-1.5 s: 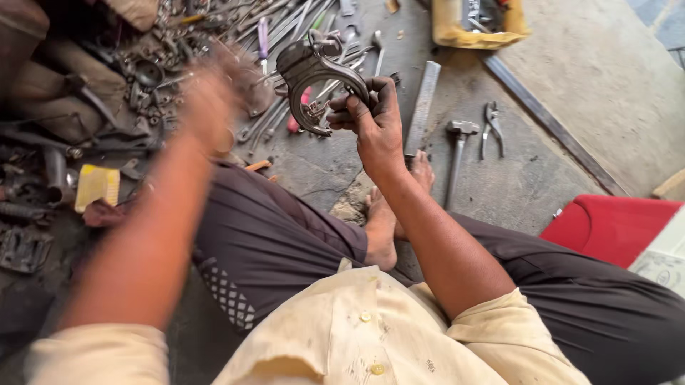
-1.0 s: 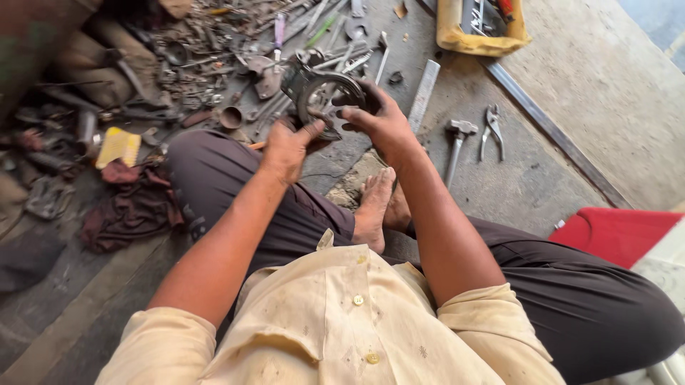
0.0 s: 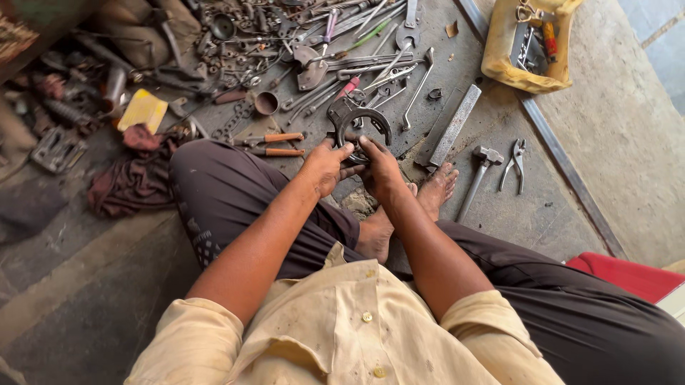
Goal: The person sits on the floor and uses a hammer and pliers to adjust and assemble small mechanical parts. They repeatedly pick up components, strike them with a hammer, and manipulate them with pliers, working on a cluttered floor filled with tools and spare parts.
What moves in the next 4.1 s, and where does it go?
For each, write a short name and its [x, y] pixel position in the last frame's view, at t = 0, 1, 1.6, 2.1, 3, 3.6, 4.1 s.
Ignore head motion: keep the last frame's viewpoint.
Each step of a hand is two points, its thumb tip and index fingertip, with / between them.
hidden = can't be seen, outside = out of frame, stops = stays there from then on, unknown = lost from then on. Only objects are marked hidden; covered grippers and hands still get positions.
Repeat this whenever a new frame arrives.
black horseshoe bicycle ring lock: [359, 126] [356, 120] [360, 123] [350, 124] [332, 161] stops
small keys on a ring: hidden [352, 141] [358, 143] [361, 146] [366, 151] [404, 188] [421, 163]
left hand: [350, 145]/[351, 141] [345, 142]/[346, 143] [351, 141]/[353, 144] [350, 138]/[349, 141] [359, 157]/[365, 145] [394, 196]/[406, 187] [426, 158]/[420, 158]
right hand: [360, 138]/[352, 135] [357, 142]/[358, 128] [361, 141]/[359, 132] [351, 147]/[350, 133] [369, 155]/[370, 159] [420, 199]/[413, 187] [452, 156]/[466, 152]

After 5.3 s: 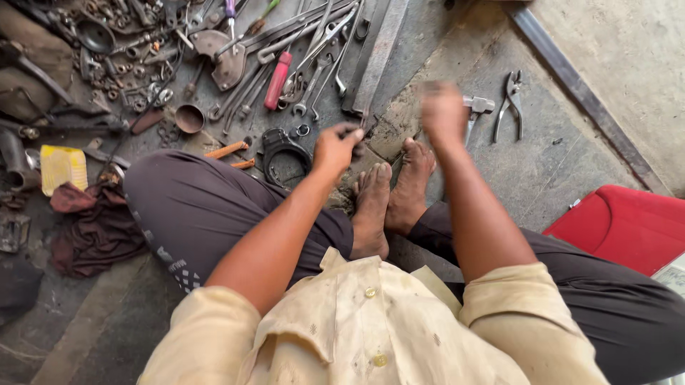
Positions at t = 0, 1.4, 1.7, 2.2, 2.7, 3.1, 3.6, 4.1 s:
steel hammer: [471, 120] [387, 90] [391, 91] [402, 101] [389, 112] [410, 91] [393, 112] [391, 109]
small keys on a ring: [363, 125] [362, 109] [369, 112] [383, 116] [376, 115] [370, 114] [363, 112] [364, 110]
left hand: [362, 128]/[364, 126] [369, 105]/[368, 116] [373, 107]/[367, 111] [378, 110]/[374, 107] [373, 123]/[373, 108] [370, 124]/[372, 121] [366, 112]/[357, 112] [369, 112]/[359, 108]
right hand: [423, 85]/[426, 78] [387, 110]/[398, 100] [386, 115]/[398, 93] [387, 122]/[393, 122] [395, 142]/[395, 140] [394, 112]/[402, 108] [393, 127]/[402, 121] [392, 125]/[402, 118]

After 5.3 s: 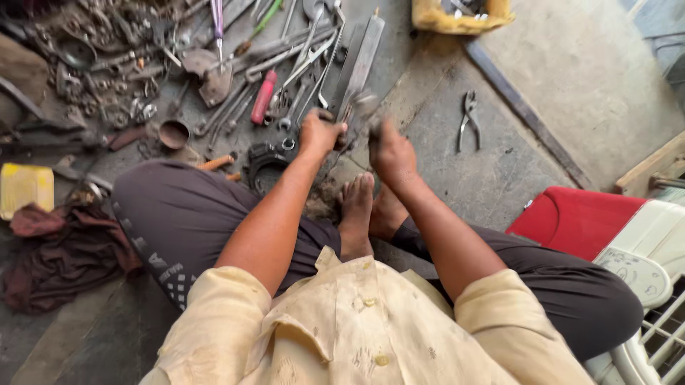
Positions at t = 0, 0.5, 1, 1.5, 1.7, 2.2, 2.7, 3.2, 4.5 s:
steel hammer: [370, 118] [367, 118] [366, 116] [384, 106] [365, 128] [370, 107] [370, 122] [367, 124] [378, 105]
right hand: [373, 131]/[381, 121] [373, 139]/[380, 130] [371, 133]/[378, 119] [379, 126]/[388, 123] [369, 138]/[378, 132] [372, 129]/[380, 123] [370, 137]/[378, 130] [370, 143]/[380, 135] [380, 124]/[389, 116]

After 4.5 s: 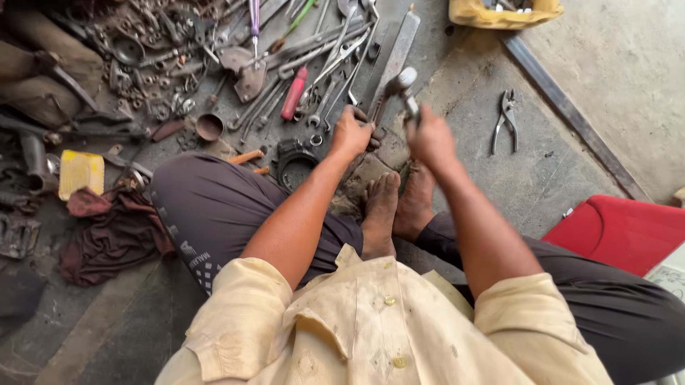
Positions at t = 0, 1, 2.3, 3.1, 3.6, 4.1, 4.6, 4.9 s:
black horseshoe bicycle ring lock: [296, 165] [296, 165] [354, 218] [366, 221] [368, 175] [359, 174] [352, 196] [356, 211]
steel hammer: [410, 102] [461, 130] stops
small keys on a ring: hidden [351, 139] [392, 194] [386, 184] [344, 147] [365, 149] [388, 152] [402, 153]
left hand: [375, 123]/[365, 116] [336, 145]/[320, 140] [348, 216]/[364, 179] [362, 221]/[363, 190] [345, 177]/[350, 163] [345, 161]/[343, 157] [332, 148]/[357, 168] [341, 155]/[355, 185]
right hand: [411, 121]/[421, 113] [347, 130]/[349, 132] [418, 191]/[394, 180] [399, 186]/[396, 173] [361, 209]/[408, 161] [368, 200]/[388, 163] [375, 193]/[370, 173] [413, 155]/[415, 148]

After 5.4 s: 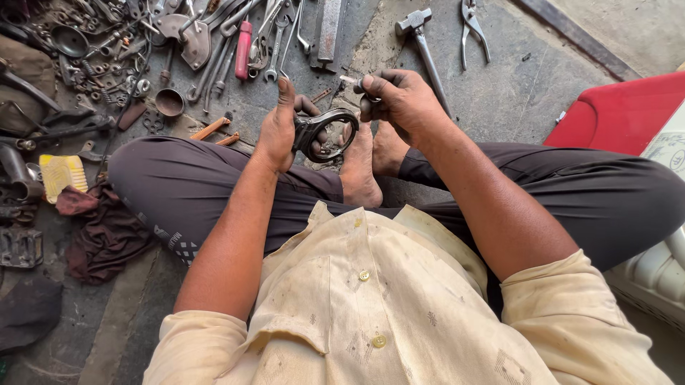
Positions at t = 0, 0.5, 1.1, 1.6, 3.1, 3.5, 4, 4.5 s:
black horseshoe bicycle ring lock: [324, 135] [326, 134] [317, 95] [330, 119] [326, 138] [322, 139] [324, 139] [332, 130]
left hand: [278, 83]/[314, 115] [277, 82]/[314, 114] [338, 115]/[335, 105] [332, 105]/[338, 105] [292, 90]/[325, 118] [300, 92]/[325, 117] [299, 92]/[327, 115] [303, 87]/[327, 100]
right hand: [367, 78]/[362, 89] [358, 87]/[356, 93] [347, 91]/[356, 86] [354, 88]/[352, 90] [342, 125]/[335, 113] [336, 130]/[330, 119] [333, 125]/[336, 116] [318, 95]/[327, 78]

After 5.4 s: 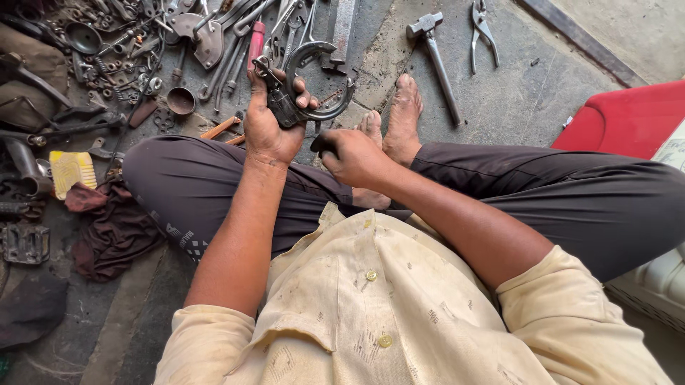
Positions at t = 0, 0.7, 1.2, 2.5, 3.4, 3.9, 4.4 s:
black horseshoe bicycle ring lock: [310, 86] [345, 92] [327, 88] [344, 115] [343, 98] [165, 74] [36, 212]
small keys on a ring: [262, 67] [302, 117] hidden hidden hidden hidden hidden
left hand: [249, 74]/[279, 77] [344, 120]/[337, 89] [320, 90]/[308, 63] [307, 77]/[324, 92] [314, 78]/[322, 78] [189, 105]/[188, 120] [14, 219]/[32, 207]
right hand: [327, 155]/[321, 147] [357, 105]/[358, 87] [361, 92]/[361, 76] [370, 73]/[358, 69] [360, 97]/[362, 83] [322, 75]/[316, 68] [350, 127]/[346, 115]

